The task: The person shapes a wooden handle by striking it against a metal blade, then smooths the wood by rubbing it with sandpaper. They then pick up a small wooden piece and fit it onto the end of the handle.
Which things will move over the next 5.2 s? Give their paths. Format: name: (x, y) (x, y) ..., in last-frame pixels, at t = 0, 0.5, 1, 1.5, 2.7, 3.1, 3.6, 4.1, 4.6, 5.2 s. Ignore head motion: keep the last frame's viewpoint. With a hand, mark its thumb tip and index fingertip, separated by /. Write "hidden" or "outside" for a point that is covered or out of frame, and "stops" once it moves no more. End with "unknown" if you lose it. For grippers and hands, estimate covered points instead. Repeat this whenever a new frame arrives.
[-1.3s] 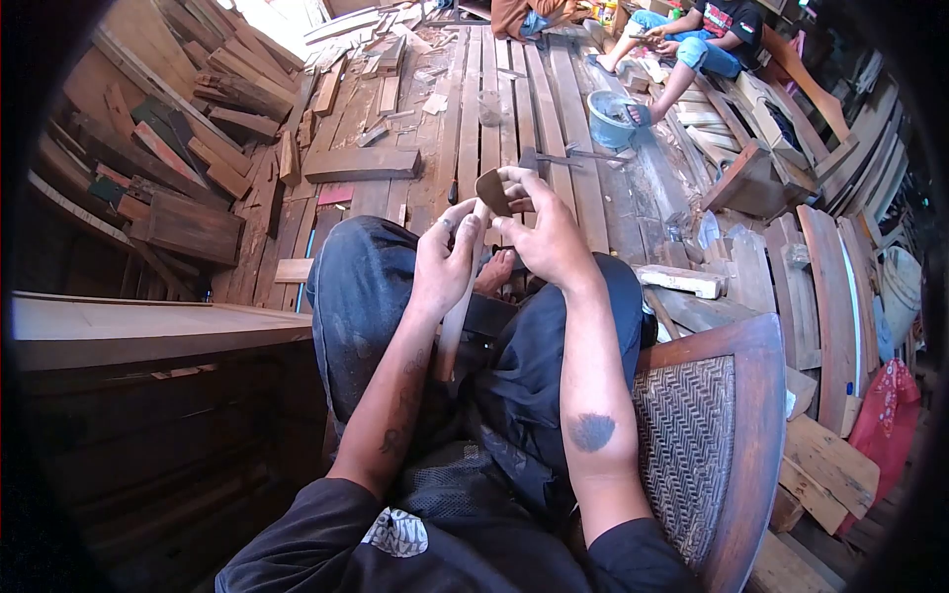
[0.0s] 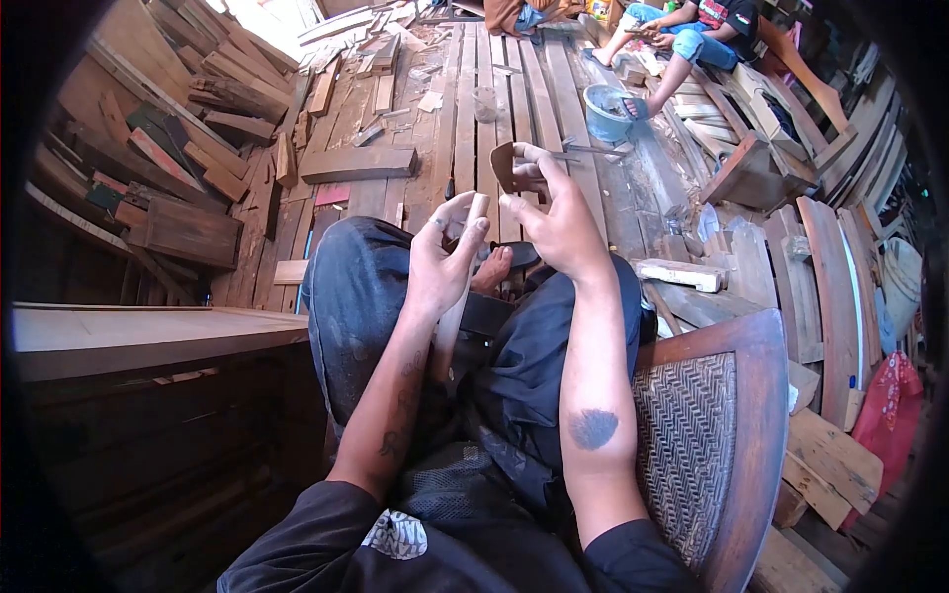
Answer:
folded brown sandpaper: (504, 166) (494, 179) stops
right hand: (505, 201)/(510, 155) (495, 210)/(498, 162) (499, 217)/(500, 170) (501, 223)/(501, 171) (499, 219)/(499, 168) stops

